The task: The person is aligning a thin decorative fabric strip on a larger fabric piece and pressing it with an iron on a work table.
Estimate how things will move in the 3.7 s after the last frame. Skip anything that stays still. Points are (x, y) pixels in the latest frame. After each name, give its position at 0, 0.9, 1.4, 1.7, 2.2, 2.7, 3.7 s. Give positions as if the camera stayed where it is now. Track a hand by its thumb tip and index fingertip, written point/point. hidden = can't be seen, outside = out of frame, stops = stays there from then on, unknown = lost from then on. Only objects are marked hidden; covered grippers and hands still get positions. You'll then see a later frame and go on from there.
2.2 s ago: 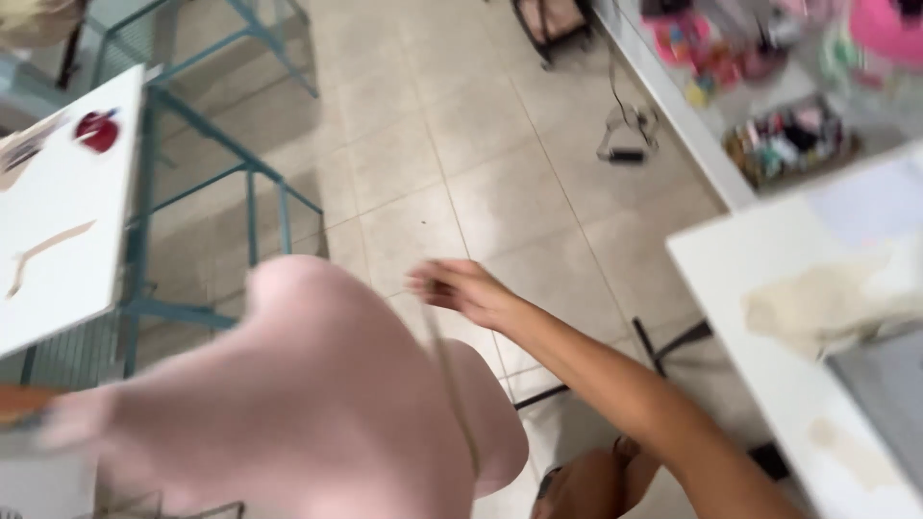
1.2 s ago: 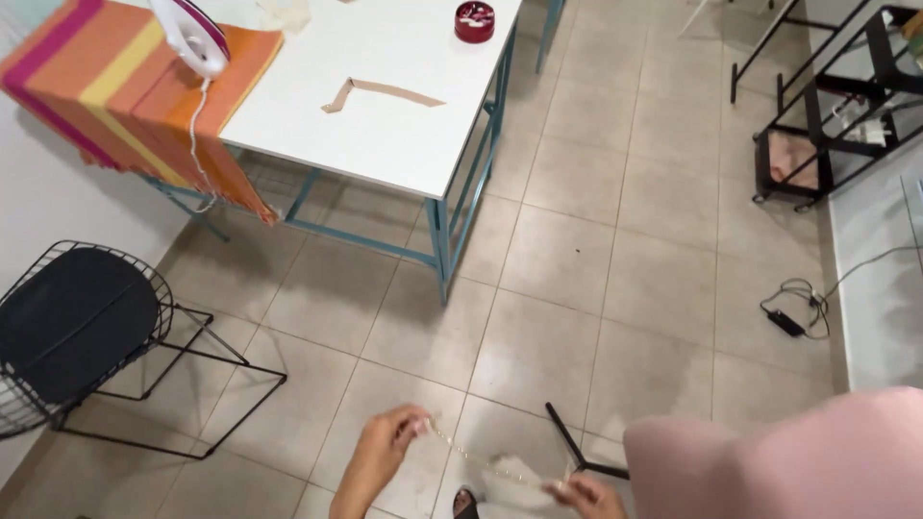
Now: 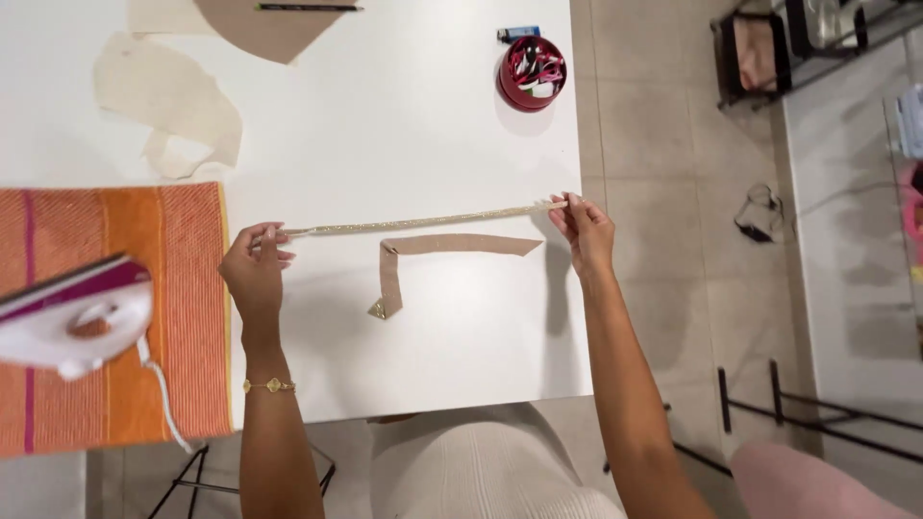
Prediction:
beige fabric strip: (436, 242) (395, 318) (35, 477) outside outside outside outside
left hand: (270, 229)/(280, 228) (297, 355)/(292, 346) outside outside outside outside outside
right hand: (572, 195)/(565, 197) (483, 289)/(494, 287) (192, 404)/(203, 407) (65, 438)/(79, 431) (5, 350)/(21, 350) (10, 326)/(15, 309) (38, 330)/(32, 323)

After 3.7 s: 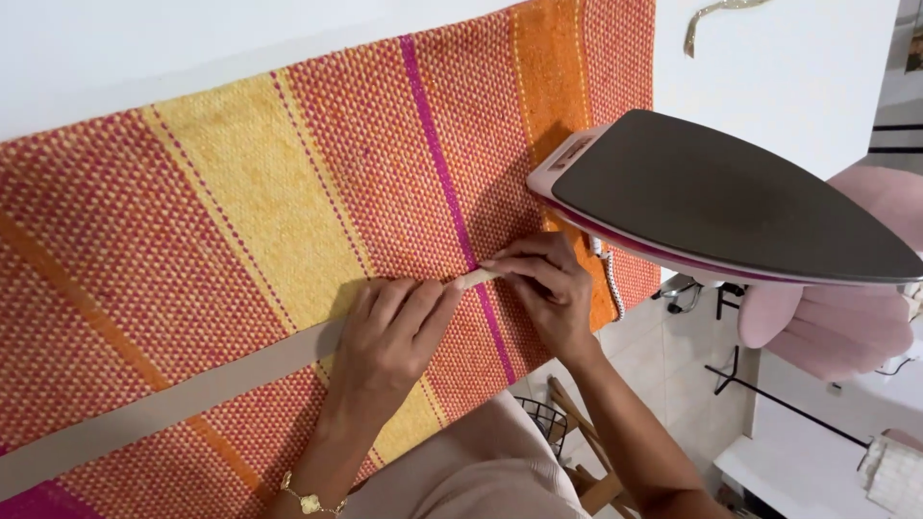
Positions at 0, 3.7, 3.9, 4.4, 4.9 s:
beige fabric strip: (238, 375) (274, 421) (277, 453) (306, 470) (295, 470)
left hand: (447, 301)/(457, 293) (318, 428)/(235, 463) (300, 423)/(231, 456) (280, 441)/(249, 423) (488, 345)/(488, 298)
right hand: (500, 271)/(491, 266) (507, 330)/(499, 298) (497, 333)/(498, 301) (497, 327)/(501, 304) (497, 327)/(498, 295)

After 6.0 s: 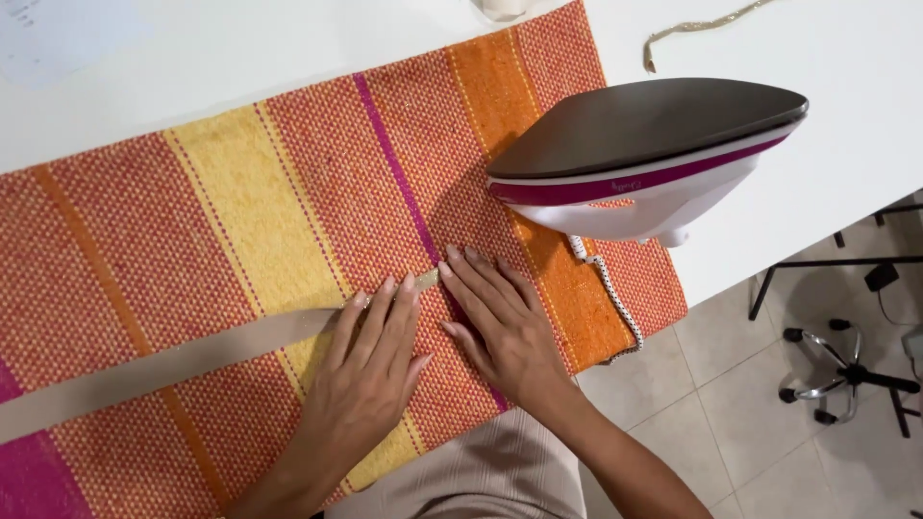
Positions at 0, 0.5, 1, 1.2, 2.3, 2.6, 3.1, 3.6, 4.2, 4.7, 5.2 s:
beige fabric strip: (216, 349) (214, 351) (225, 349) (218, 354) (206, 360) (208, 357) (309, 323) (305, 324) (193, 362) stops
white and magenta iron: (642, 156) (642, 156) (642, 156) (634, 166) (516, 252) (505, 245) (507, 248) (508, 261) stops
left hand: (432, 356)/(418, 295) (422, 361)/(437, 300) (420, 360)/(433, 301) (420, 364)/(433, 303) (373, 356)/(420, 311) (364, 340)/(369, 291) (345, 329)/(335, 300) stops
right hand: (440, 321)/(442, 268) (439, 318)/(439, 268) (639, 270)/(655, 273) (598, 238)/(611, 202) (558, 283)/(560, 240) (540, 280)/(541, 233) (564, 274)/(523, 198) (556, 250)/(514, 188) (542, 270)/(516, 186) (563, 256)/(514, 200) (558, 253)/(525, 180)

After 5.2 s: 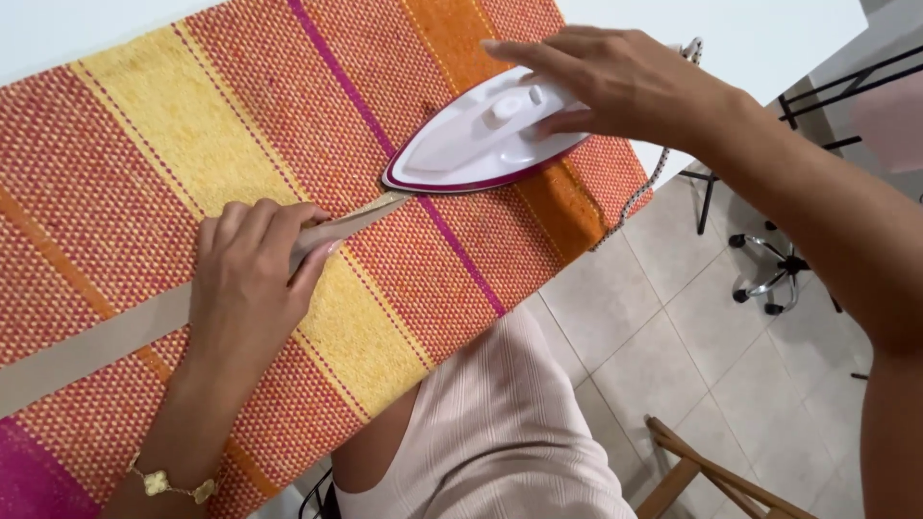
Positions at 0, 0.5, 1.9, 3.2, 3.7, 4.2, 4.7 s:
beige fabric strip: (180, 307) (179, 306) (175, 306) (175, 305) (159, 311) (135, 327) (137, 323)
white and magenta iron: (493, 128) (494, 125) (468, 125) (461, 128) (445, 136) (439, 138) (435, 138)
left hand: (332, 255)/(317, 214) (330, 249)/(338, 210) (303, 252)/(333, 219) (300, 250)/(331, 219) (304, 253)/(308, 224) (260, 276)/(295, 250) (243, 310)/(294, 256)
right hand: (535, 131)/(493, 50) (510, 147)/(531, 93) (488, 158)/(491, 90) (481, 159)/(481, 92) (462, 168)/(473, 102) (455, 172)/(466, 103) (455, 169)/(458, 100)

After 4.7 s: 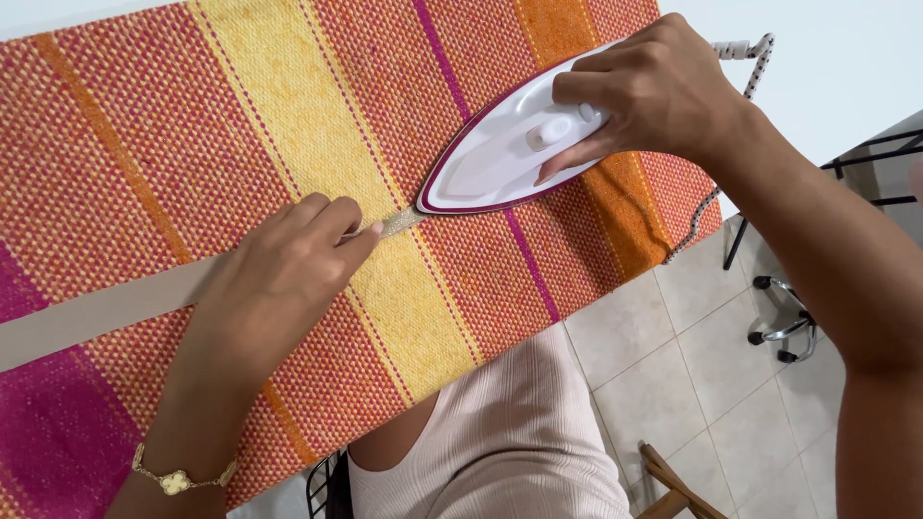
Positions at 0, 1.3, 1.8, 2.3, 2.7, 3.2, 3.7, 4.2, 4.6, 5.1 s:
beige fabric strip: (209, 277) (193, 279) (218, 287) (208, 288) (203, 291) (202, 290) (244, 289) (209, 292) (193, 291) (192, 292)
white and magenta iron: (529, 138) (497, 150) (498, 157) (491, 160) (473, 171) (461, 177) (457, 185) (445, 189) (443, 184) (439, 182)
left hand: (307, 279)/(366, 234) (302, 274)/(356, 236) (300, 274)/(326, 254) (275, 276)/(323, 257) (277, 280)/(325, 254) (289, 277)/(322, 254) (290, 280)/(325, 264) (286, 273)/(315, 260) (279, 267)/(307, 258) (278, 271)/(305, 259)
right hand: (543, 174)/(561, 104) (506, 188)/(533, 116) (516, 195)/(519, 128) (507, 198)/(525, 135) (488, 214)/(516, 146) (474, 213)/(495, 148) (460, 223)/(483, 149) (458, 223)/(476, 147) (458, 211)/(462, 141) (451, 211)/(477, 147)

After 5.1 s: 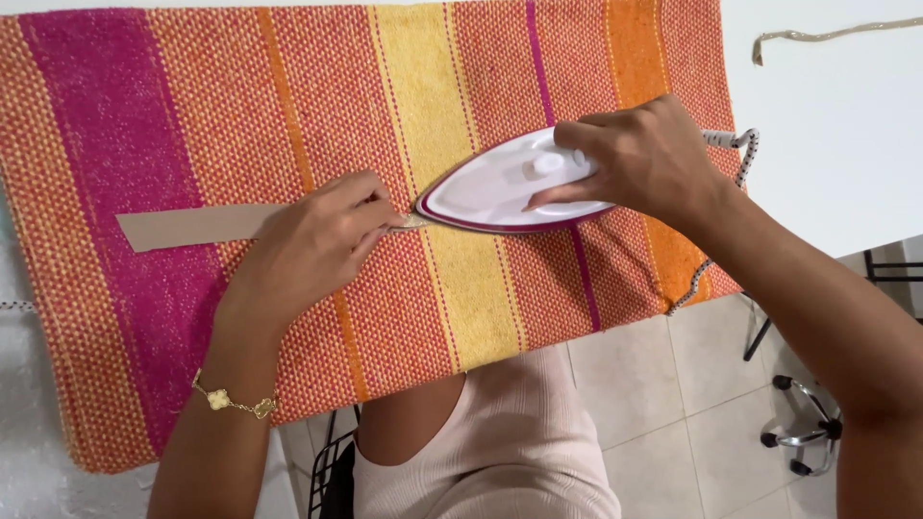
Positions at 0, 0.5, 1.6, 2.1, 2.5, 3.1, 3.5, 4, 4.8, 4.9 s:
white and magenta iron: (525, 179) (527, 185) (503, 187) (491, 186) (489, 185) (492, 187) (506, 187) (536, 181) (505, 200) (504, 201)
left hand: (378, 221)/(403, 216) (351, 224)/(364, 225) (342, 228)/(366, 230) (336, 227)/(367, 231) (341, 230)/(363, 232) (341, 231)/(363, 230) (340, 232)/(364, 227) (340, 234)/(364, 228) (340, 249)/(348, 234) (325, 253)/(334, 236)
right hand: (531, 203)/(562, 156) (537, 213)/(556, 160) (511, 216)/(537, 160) (495, 214)/(526, 158) (491, 210)/(523, 156) (495, 210)/(527, 158) (511, 214)/(541, 160) (536, 200)/(569, 152) (503, 222)/(540, 169) (504, 222)/(541, 170)

